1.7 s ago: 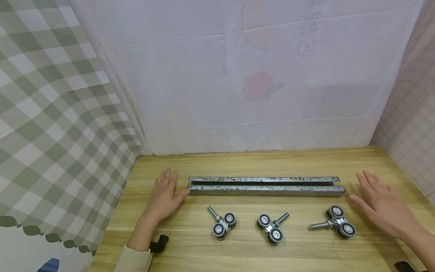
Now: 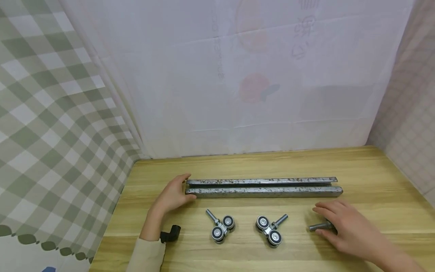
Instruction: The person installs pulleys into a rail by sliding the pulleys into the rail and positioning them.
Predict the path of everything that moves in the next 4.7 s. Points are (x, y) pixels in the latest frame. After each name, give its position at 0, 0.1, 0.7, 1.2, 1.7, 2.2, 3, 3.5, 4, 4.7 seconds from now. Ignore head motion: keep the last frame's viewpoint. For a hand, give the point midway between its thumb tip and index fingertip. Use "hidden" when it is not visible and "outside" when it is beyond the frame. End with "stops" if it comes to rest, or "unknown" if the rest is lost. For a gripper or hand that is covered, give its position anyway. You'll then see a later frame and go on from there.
four-wheel metal pulley with bolt: (329, 225) (329, 225) (332, 223) (335, 218) (338, 216) (340, 219) (349, 219) (350, 218) (351, 218) (352, 215)
right hand: (316, 223) (316, 226) (317, 231) (318, 229) (328, 223) (338, 220) (360, 217) unknown

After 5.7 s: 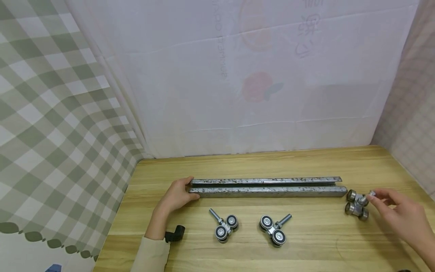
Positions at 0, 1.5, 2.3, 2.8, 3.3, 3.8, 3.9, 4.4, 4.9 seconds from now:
four-wheel metal pulley with bolt: (358, 205) (358, 191) (357, 187) (356, 186) (355, 187) (351, 187) (350, 187) (347, 186) (343, 185)
right hand: (378, 197) (378, 180) (378, 177) (377, 176) (373, 178) (367, 179) (367, 179) (362, 178) (358, 177)

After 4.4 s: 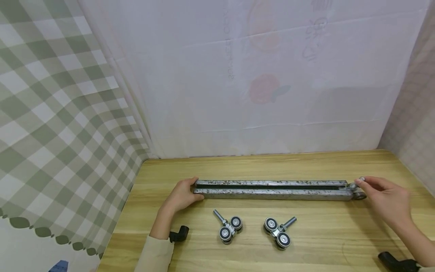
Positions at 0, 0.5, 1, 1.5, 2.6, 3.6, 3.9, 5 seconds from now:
four-wheel metal pulley with bolt: (353, 190) (349, 189) (344, 188) (340, 188) (330, 188) (319, 187) (312, 187) (303, 187)
right hand: (368, 182) (365, 180) (359, 181) (355, 181) (344, 180) (330, 180) (323, 181) (312, 181)

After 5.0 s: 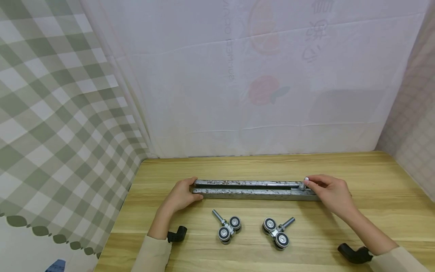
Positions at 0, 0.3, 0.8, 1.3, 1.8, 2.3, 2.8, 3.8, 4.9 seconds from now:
four-wheel metal pulley with bolt: (302, 187) (300, 187) (295, 187) (290, 187) (285, 187) (276, 187) (271, 187) (260, 186) (252, 186)
right hand: (311, 181) (309, 181) (303, 182) (298, 181) (293, 181) (283, 182) (278, 182) (266, 182) (256, 183)

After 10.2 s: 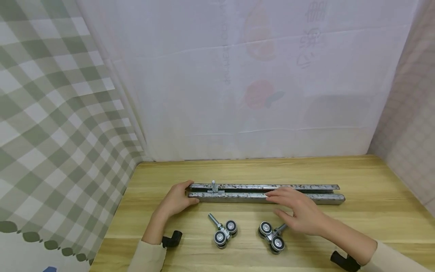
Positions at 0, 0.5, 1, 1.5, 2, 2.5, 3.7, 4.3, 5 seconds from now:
four-wheel metal pulley with bolt: (273, 235) (273, 235) (273, 235) (272, 236) (271, 238) (269, 240) (261, 242) (263, 240) (267, 240)
right hand: (275, 207) (288, 223) (290, 229) (290, 230) (293, 234) (291, 238) (267, 242) (267, 239) (274, 241)

